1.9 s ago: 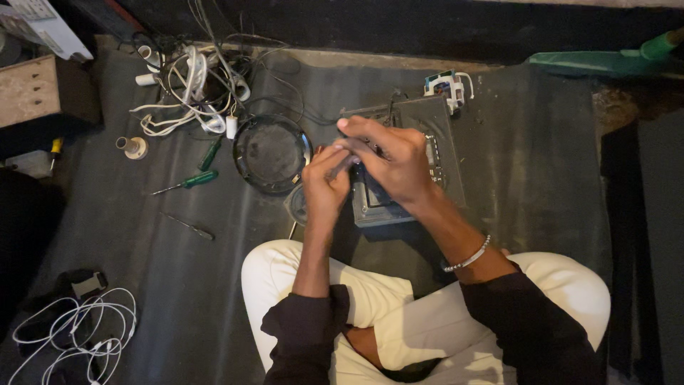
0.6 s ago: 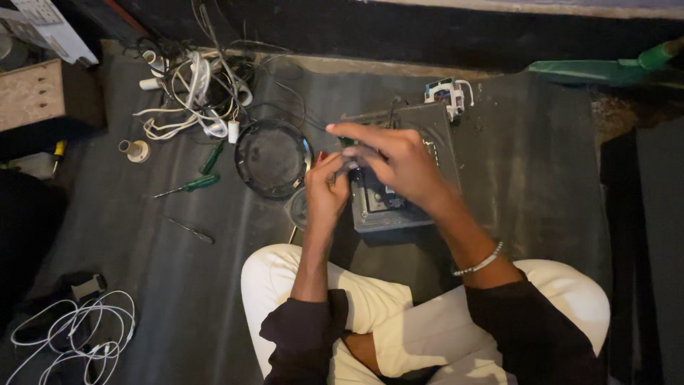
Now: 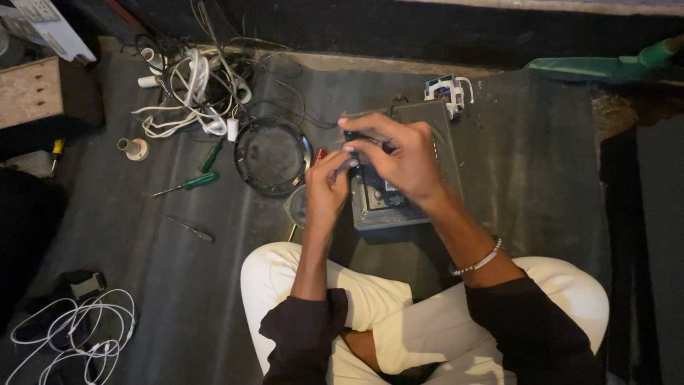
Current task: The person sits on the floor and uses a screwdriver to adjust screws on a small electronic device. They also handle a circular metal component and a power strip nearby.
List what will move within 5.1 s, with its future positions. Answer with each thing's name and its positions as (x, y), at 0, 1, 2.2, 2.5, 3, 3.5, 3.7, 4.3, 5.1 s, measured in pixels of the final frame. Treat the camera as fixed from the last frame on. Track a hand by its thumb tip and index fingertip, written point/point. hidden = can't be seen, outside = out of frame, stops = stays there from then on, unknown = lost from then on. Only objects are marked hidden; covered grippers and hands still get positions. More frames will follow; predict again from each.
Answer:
large green-handled screwdriver: (351, 138) (352, 146) (409, 137) (408, 141) (402, 148) (400, 146) (403, 146) (402, 152) (427, 134)
left hand: (347, 165)/(352, 151) (341, 162)/(349, 149) (346, 159)/(342, 154) (318, 158)/(321, 147) (330, 189)/(320, 167) (311, 180)/(307, 181) (307, 184)/(300, 185) (345, 166)/(345, 143) (341, 155)/(339, 149)
right hand: (350, 142)/(346, 122) (360, 146)/(338, 131) (406, 137)/(416, 115) (406, 141)/(415, 118) (395, 155)/(403, 132) (395, 152)/(402, 131) (396, 152)/(403, 128) (398, 157)/(405, 134) (445, 117)/(441, 114)

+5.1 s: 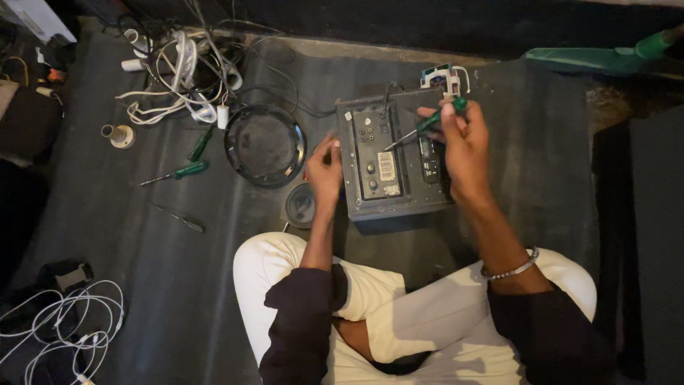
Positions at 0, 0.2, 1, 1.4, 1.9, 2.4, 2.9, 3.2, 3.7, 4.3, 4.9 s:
large green-handled screwdriver: (427, 123) (416, 129) (432, 123) (444, 117) (441, 118) stops
black box-shaped speaker unit: (395, 156) (395, 156) (429, 156) (445, 154) stops
small round speaker driver: (306, 205) (306, 205) (306, 205) (306, 205) (306, 205) (301, 203) (357, 175) (352, 175) stops
red-handled screwdriver: (302, 190) (302, 190) (302, 190) (302, 190) (302, 190) (311, 184) (354, 169) stops
round black speaker grille: (265, 145) (265, 145) (265, 145) (265, 145) (265, 145) (265, 145) (265, 145) (265, 145) (269, 143) (333, 128) (335, 125)
left hand: (337, 145)/(334, 139) (331, 139)/(327, 140) (354, 160)/(365, 133) (335, 149)/(343, 132) (321, 166)/(312, 152) (314, 171)/(310, 175) (339, 157)/(339, 154) (335, 160)/(332, 153) (283, 177)/(287, 179) (331, 154)/(320, 144) (318, 156)/(314, 137)
right hand: (446, 106)/(441, 103) (427, 120)/(429, 112) (401, 135)/(412, 129) (397, 153)/(432, 128) (407, 144)/(431, 128) (406, 145)/(430, 130) (404, 144)/(428, 127) (401, 142)/(426, 128) stops

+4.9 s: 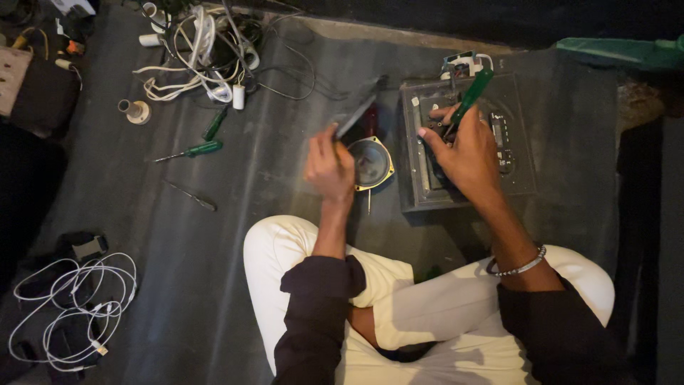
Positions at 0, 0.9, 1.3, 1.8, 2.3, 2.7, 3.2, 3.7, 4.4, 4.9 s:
large green-handled screwdriver: (463, 108) (463, 111) (465, 110) (465, 108) (463, 108) (463, 109) (468, 107) (415, 145) (416, 143) (415, 139)
small round speaker driver: (369, 164) (369, 164) (374, 167) (341, 142) (353, 143) (358, 140) (359, 144) (368, 154) (378, 171) (376, 165)
red-handled screwdriver: (371, 156) (371, 156) (373, 160) (344, 142) (371, 142) (377, 145) (376, 125) (390, 142) (402, 155) (400, 149)
round black speaker grille: (356, 110) (302, 150) stops
left hand: (335, 143)/(332, 123) (308, 151)/(281, 141) (360, 158)/(352, 151) (312, 140)/(317, 137) (324, 149)/(332, 147) (332, 150)/(338, 145) (341, 146)/(347, 136) (356, 148)/(367, 140) (351, 132)/(372, 137) (377, 139)/(391, 130)
right hand: (421, 132)/(446, 115) (424, 134)/(449, 119) (426, 135)/(452, 118) (427, 131)/(450, 114) (426, 132)/(451, 116) (426, 132)/(451, 117) (449, 110)/(445, 103) (394, 149)/(405, 109) (394, 152)/(405, 123) (395, 150)/(405, 123)

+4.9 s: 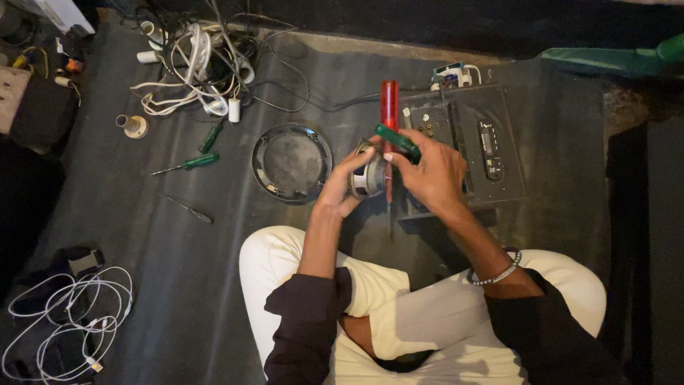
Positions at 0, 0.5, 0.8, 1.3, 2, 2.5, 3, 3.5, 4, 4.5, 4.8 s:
large green-handled screwdriver: (405, 147) (418, 138) (381, 196) (354, 203) (366, 183) (372, 185) (376, 173) (379, 165) (429, 133) (446, 128) (445, 134)
small round speaker driver: (367, 173) (349, 166) (335, 156) (314, 151) (316, 152) (327, 153) (338, 155) (339, 156) (341, 174) (348, 195) (346, 196)
red-handled screwdriver: (390, 157) (400, 143) (359, 183) (351, 185) (368, 185) stops
left hand: (368, 148)/(382, 138) (329, 142)/(353, 130) (302, 135)/(330, 117) (273, 147)/(297, 124) (277, 149)/(295, 125) (290, 142)/(309, 117) (304, 141)/(332, 111) (306, 136)/(334, 114) (323, 149)/(343, 163) (343, 168)/(340, 178) (331, 164)/(326, 169)
right hand: (386, 158)/(395, 131) (395, 145)/(404, 131) (370, 207)/(367, 175) (356, 211)/(364, 189) (368, 205)/(371, 172) (350, 180)/(363, 176) (351, 173)/(357, 162) (360, 165)/(364, 159) (410, 145)/(421, 142) (434, 135)/(441, 130) (433, 142)/(437, 139)

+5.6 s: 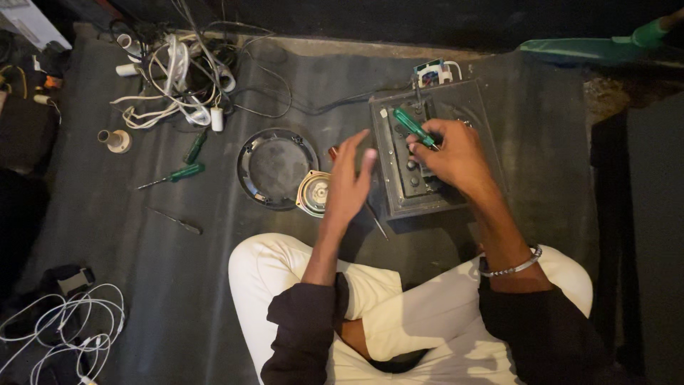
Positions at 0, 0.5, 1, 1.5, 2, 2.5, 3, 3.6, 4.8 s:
large green-handled screwdriver: (420, 133) (422, 132) (416, 136) (401, 151) (394, 156) (395, 148) (420, 127) (429, 117) (421, 123)
left hand: (372, 157)/(364, 135) (405, 221)/(398, 144) (386, 199)/(376, 154) (378, 187)/(371, 165) (379, 178)/(374, 158) (369, 166)/(371, 155) (376, 168)/(375, 156) (365, 157)/(361, 147) (371, 170)/(373, 161)
right hand: (411, 145)/(413, 143) (411, 144)/(413, 141) (404, 145)/(405, 137) (391, 162)/(392, 153) (381, 169)/(382, 149) (383, 161)/(381, 149) (421, 113)/(412, 121) (428, 107)/(427, 100) (412, 123)/(418, 103)

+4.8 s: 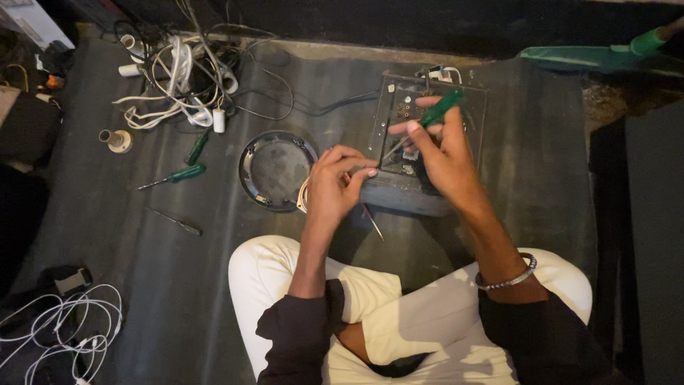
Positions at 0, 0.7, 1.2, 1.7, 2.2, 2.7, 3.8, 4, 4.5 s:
large green-handled screwdriver: (423, 124) (421, 127) (422, 126) (412, 129) (399, 134) (392, 138) (393, 142) stops
right hand: (414, 124)/(420, 104) (411, 125)/(418, 103) (411, 126)/(418, 104) (401, 136)/(404, 111) (384, 147)/(393, 116) (376, 154)/(408, 106) (378, 152)/(396, 118) (388, 148)/(386, 116) (380, 152)/(383, 127)

